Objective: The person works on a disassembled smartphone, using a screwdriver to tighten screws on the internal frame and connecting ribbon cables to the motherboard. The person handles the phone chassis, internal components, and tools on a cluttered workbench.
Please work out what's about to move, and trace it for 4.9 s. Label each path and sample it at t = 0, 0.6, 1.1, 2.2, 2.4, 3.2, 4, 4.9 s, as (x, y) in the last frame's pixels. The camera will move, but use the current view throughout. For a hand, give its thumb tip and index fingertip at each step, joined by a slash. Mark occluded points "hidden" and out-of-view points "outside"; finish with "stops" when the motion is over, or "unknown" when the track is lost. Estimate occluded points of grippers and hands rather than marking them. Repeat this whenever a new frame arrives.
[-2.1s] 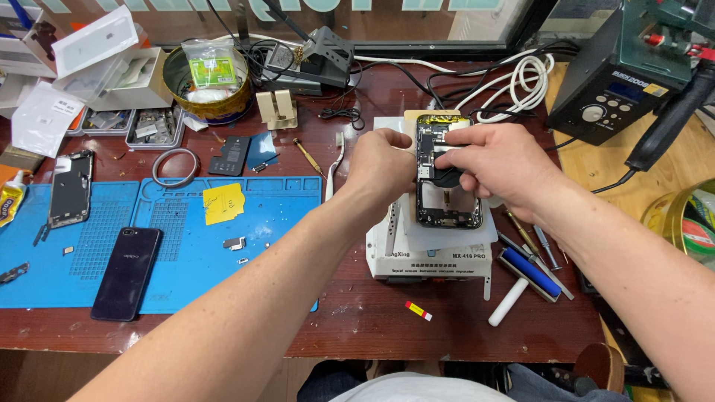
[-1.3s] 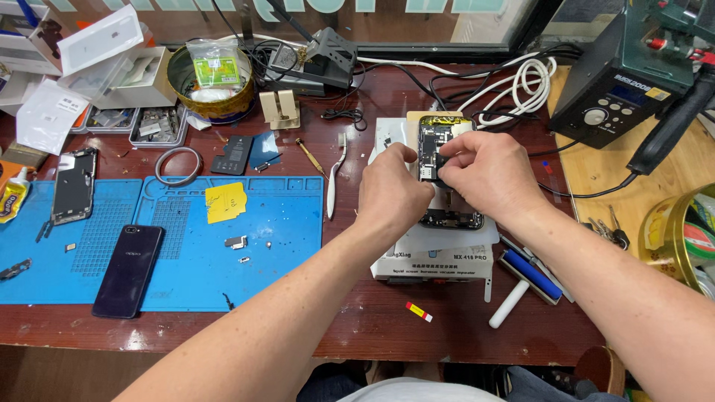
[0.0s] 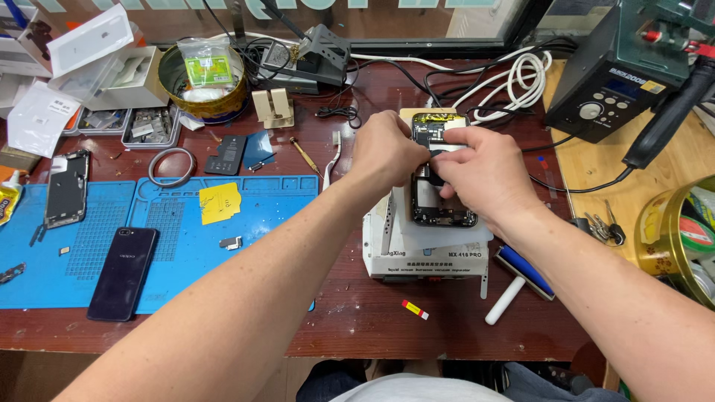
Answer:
left hand: (422, 155)/(407, 142) (425, 157)/(407, 141) (423, 160)/(409, 144) (422, 180)/(407, 156) (422, 178)/(408, 156) (418, 180)/(409, 156) (425, 177)/(409, 155) (416, 169)/(409, 155)
right hand: (437, 165)/(443, 138) (443, 175)/(445, 142) (442, 171)/(441, 139) (436, 178)/(428, 165) (438, 179)/(429, 165) (445, 171)/(439, 154) (437, 177)/(441, 171) (437, 178)/(439, 168)

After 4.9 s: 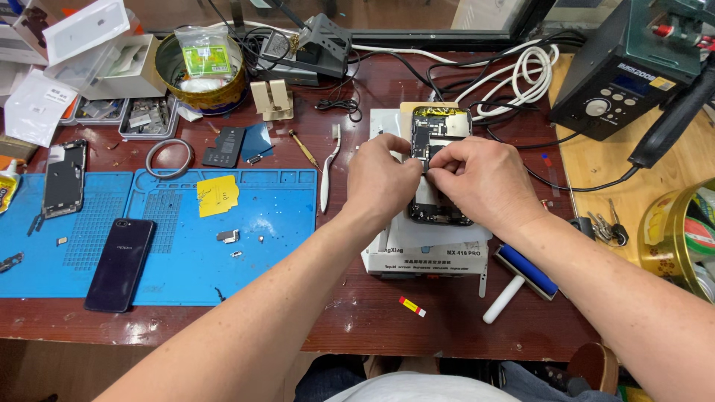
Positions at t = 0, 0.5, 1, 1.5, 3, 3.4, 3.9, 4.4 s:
silver precision screwdriver: hidden hidden hidden hidden (537, 228) (567, 186) (421, 149) (302, 160)
left hand: (413, 165)/(406, 151) (412, 167)/(402, 153) (413, 166)/(402, 153) (413, 170)/(402, 154) (433, 203)/(428, 195) (425, 201)/(420, 193) (354, 156)/(369, 155) (214, 213)/(220, 217)
right hand: (434, 174)/(436, 164) (432, 163)/(438, 159) (432, 165)/(437, 162) (430, 163)/(437, 163) (556, 233)/(560, 230) (566, 205)/(570, 206) (445, 154)/(442, 152) (292, 156)/(291, 163)

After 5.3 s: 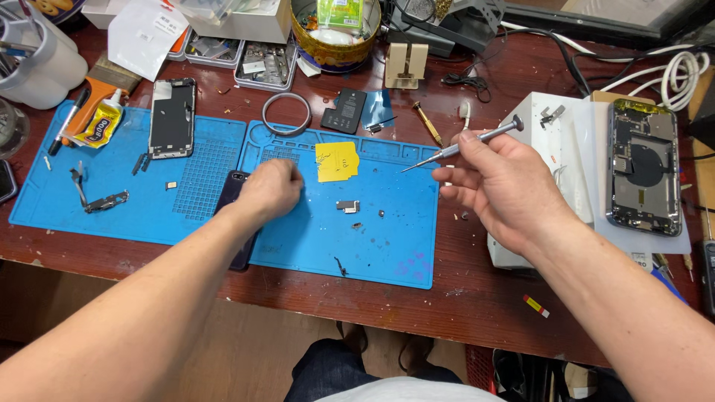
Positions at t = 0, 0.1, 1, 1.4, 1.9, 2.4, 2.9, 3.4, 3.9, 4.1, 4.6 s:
silver precision screwdriver: (465, 145) (478, 141) outside outside outside outside outside outside outside outside outside
tiny screw: hidden hidden hidden outside outside (680, 194) (663, 195) (680, 158) (667, 166) (664, 174) (663, 177)
left hand: (297, 184)/(296, 181) (294, 173)/(291, 173) (621, 175)/(613, 157) (710, 192)/(669, 167) outside/(697, 164) (684, 194)/(655, 176) (668, 195)/(638, 177) (676, 157)/(662, 145) (668, 167)/(646, 154) (663, 176)/(644, 163) (665, 174)/(646, 158)
right hand: (467, 135)/(454, 149) (481, 130)/(465, 143) outside outside outside outside outside outside outside outside outside

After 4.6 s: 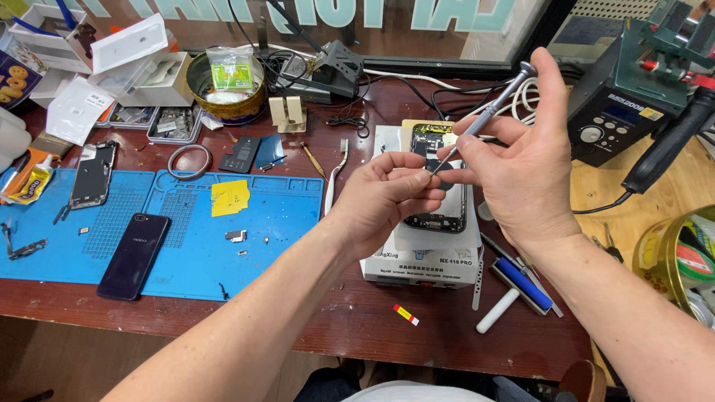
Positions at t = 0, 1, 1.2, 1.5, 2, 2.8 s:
silver precision screwdriver: (481, 121) (481, 123) (481, 123) (478, 118) (455, 121) (453, 123)
left hand: (423, 173)/(422, 162) (418, 168)/(419, 159) (411, 165)/(416, 157) (404, 167)/(408, 161) (411, 176)/(397, 177) (413, 176)/(405, 173)
right hand: (463, 141)/(535, 54) (461, 135)/(537, 66) (463, 131)/(537, 68) (461, 125)/(538, 64) (440, 136)/(504, 69) (438, 140)/(496, 73)

